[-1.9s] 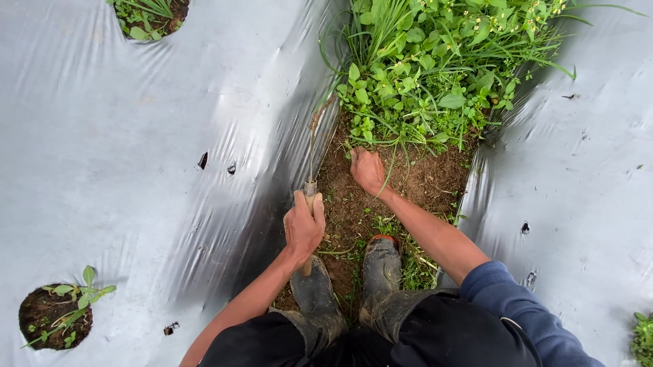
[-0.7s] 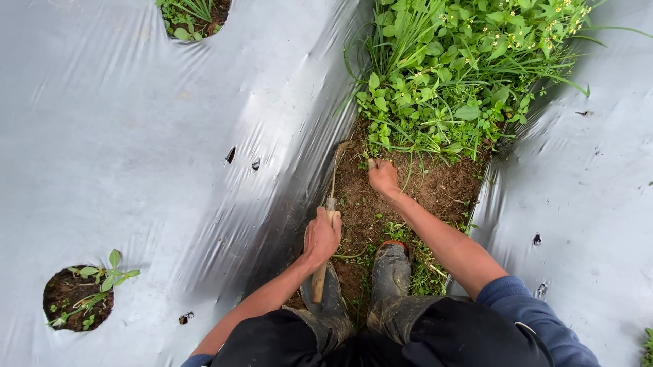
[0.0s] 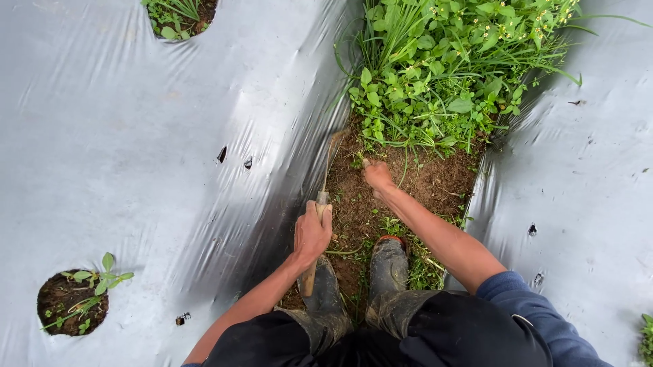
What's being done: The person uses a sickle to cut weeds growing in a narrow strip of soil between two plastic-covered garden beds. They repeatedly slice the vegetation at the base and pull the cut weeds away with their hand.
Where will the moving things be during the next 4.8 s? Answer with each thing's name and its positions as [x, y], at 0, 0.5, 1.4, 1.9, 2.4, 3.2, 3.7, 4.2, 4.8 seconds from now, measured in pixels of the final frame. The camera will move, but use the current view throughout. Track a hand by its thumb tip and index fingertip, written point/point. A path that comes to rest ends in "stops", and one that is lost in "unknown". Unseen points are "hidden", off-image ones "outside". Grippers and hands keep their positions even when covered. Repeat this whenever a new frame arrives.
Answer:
sickle with wooden handle: [322, 198] [322, 199] [314, 162] [294, 145] [277, 98] [350, 131] [354, 187] [356, 193] [359, 179]
left hand: [328, 210]/[314, 201] [328, 213]/[314, 205] [324, 177]/[318, 178] [312, 160]/[310, 165] [294, 119]/[288, 117] [366, 143]/[359, 149] [363, 191]/[359, 202] [364, 199]/[359, 203] [365, 183]/[358, 191]
right hand: [368, 163]/[368, 165] [374, 164]/[367, 169] [426, 193]/[428, 191] [413, 217]/[418, 217] [395, 208]/[401, 200] [385, 126]/[384, 127] [380, 131]/[379, 131] [406, 159]/[411, 158] [396, 205]/[399, 204]

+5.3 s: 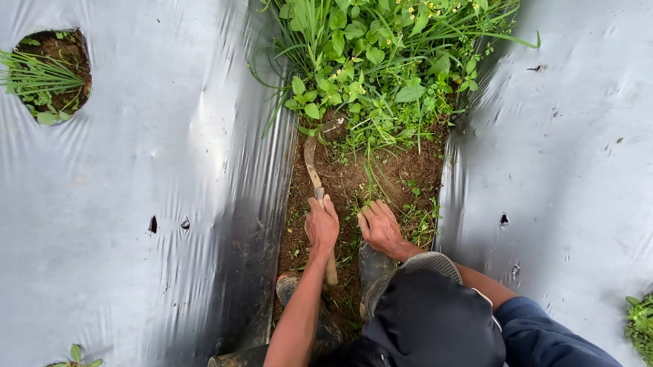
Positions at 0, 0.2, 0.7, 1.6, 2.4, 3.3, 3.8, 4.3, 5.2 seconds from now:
sickle with wooden handle: [319, 193] [327, 192] [332, 207] [330, 211] [338, 187] [338, 193] [334, 194] [323, 186] [327, 189]
bunch of grassy weeds: [369, 141] [369, 141] [366, 139] [363, 142] [365, 139] [366, 147] [368, 152] [365, 164] [367, 163]
left hand: [327, 197]/[322, 205] [337, 198]/[330, 204] [341, 215]/[329, 216] [340, 217]/[330, 222] [347, 194]/[335, 198] [345, 198]/[329, 197] [338, 199]/[325, 197] [329, 192]/[315, 192] [336, 196]/[323, 200]

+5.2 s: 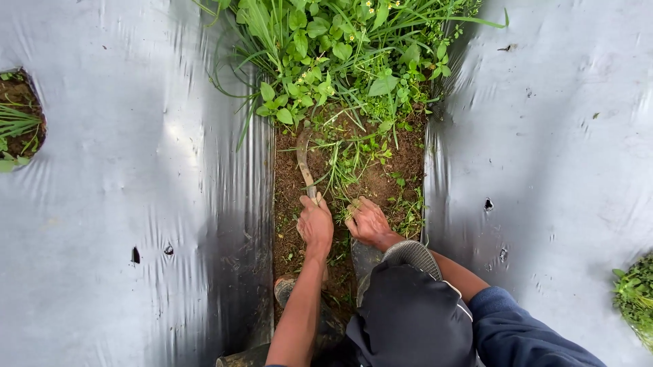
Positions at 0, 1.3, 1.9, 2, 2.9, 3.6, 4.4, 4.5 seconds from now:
sickle with wooden handle: [311, 191] [313, 219] [327, 224] [319, 213] [319, 191] [330, 199] [307, 195] [322, 200]
left hand: [321, 197]/[309, 202] [325, 223]/[319, 229] [339, 231]/[328, 234] [328, 218]/[319, 222] [331, 196]/[320, 199] [338, 209]/[324, 207] [317, 200]/[307, 203] [331, 207]/[318, 208]

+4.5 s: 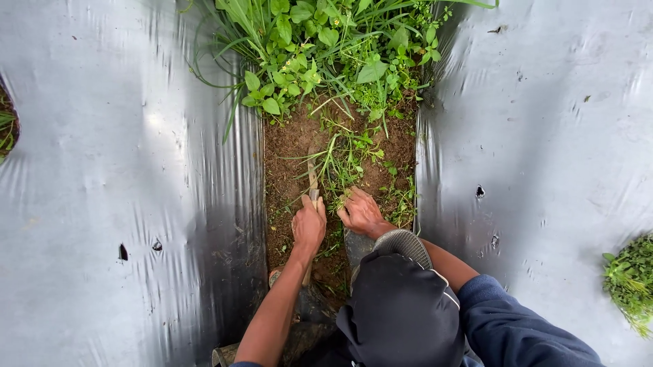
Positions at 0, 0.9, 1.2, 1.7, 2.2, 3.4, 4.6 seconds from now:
sickle with wooden handle: [314, 194] [318, 206] [316, 202] [298, 176] [302, 186] [214, 201] [243, 194]
bunch of grassy weeds: [345, 159] [346, 161] [348, 164] [376, 178] [375, 184] [349, 204] [368, 201]
left hand: [323, 201]/[311, 202] [327, 213]/[317, 214] [327, 209]/[315, 209] [305, 182]/[296, 183] [307, 203]/[297, 185] [231, 212]/[231, 216] [249, 204]/[237, 201]
right hand: [340, 207]/[341, 200] [341, 207]/[342, 200] [340, 207]/[341, 199] [341, 206]/[341, 200] [340, 207]/[339, 201] [365, 210]/[378, 204] [288, 119]/[292, 121]

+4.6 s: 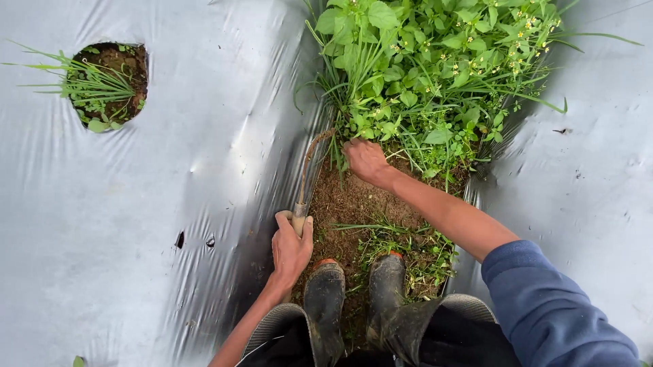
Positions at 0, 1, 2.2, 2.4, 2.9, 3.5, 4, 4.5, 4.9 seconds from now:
sickle with wooden handle: [300, 210] [311, 219] [319, 210] [306, 206] [318, 210] [333, 199] [349, 184] [370, 204] [370, 195]
bunch of grassy weeds: [403, 248] [403, 248] [403, 248] [403, 248] [403, 248] [428, 239] stops
left hand: [305, 221]/[291, 215] [316, 230]/[303, 219] [324, 218]/[316, 214] [312, 211]/[299, 207] [328, 218]/[312, 210] [337, 208]/[327, 207] [355, 191]/[344, 193] [375, 214]/[367, 220] [375, 208]/[364, 208]
right hand: [349, 154]/[351, 156] [356, 159]/[347, 146] [388, 192]/[383, 193] [360, 159]/[355, 158] [374, 160]/[369, 162] [395, 247]/[397, 239] [397, 247]/[399, 238] [402, 251]/[405, 241] [408, 259]/[410, 248]

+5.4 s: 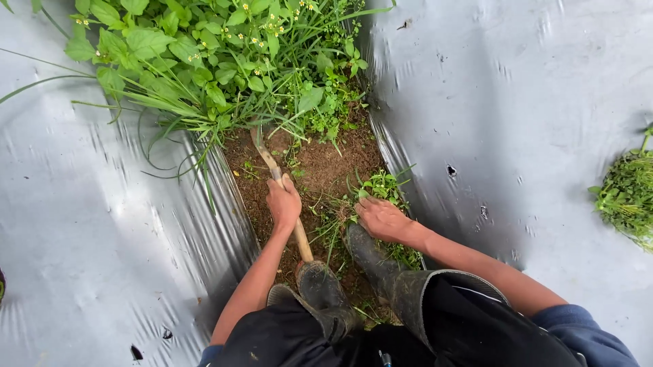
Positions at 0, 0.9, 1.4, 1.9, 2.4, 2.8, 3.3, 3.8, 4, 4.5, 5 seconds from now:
sickle with wooden handle: [276, 173] [280, 168] [313, 198] [305, 181] [278, 168] [296, 180] [288, 167] [297, 170] [320, 193] [310, 197] [256, 192]
clump of small-leaved weeds: [321, 122] [321, 122] [322, 129] [322, 131] [324, 140] [325, 142] [328, 140] [329, 144] [339, 156] [342, 165] [311, 159]
left hand: [286, 178]/[285, 185] [290, 174]/[291, 181] [321, 206]/[319, 212] [312, 192]/[310, 195] [289, 175]/[288, 180] [303, 187]/[304, 193] [296, 173]/[296, 181] [307, 178]/[306, 183] [325, 202]/[321, 206] [317, 209]/[309, 208] [263, 205]/[257, 201]
right hand: [364, 224]/[362, 213] [362, 219]/[357, 210] [360, 221]/[360, 211] [363, 221]/[363, 213] [361, 221]/[359, 210] [363, 219]/[361, 211] [361, 219]/[362, 212] [362, 220]/[362, 212] [362, 219]/[361, 209] [361, 209]/[358, 200] [321, 177]/[304, 152]

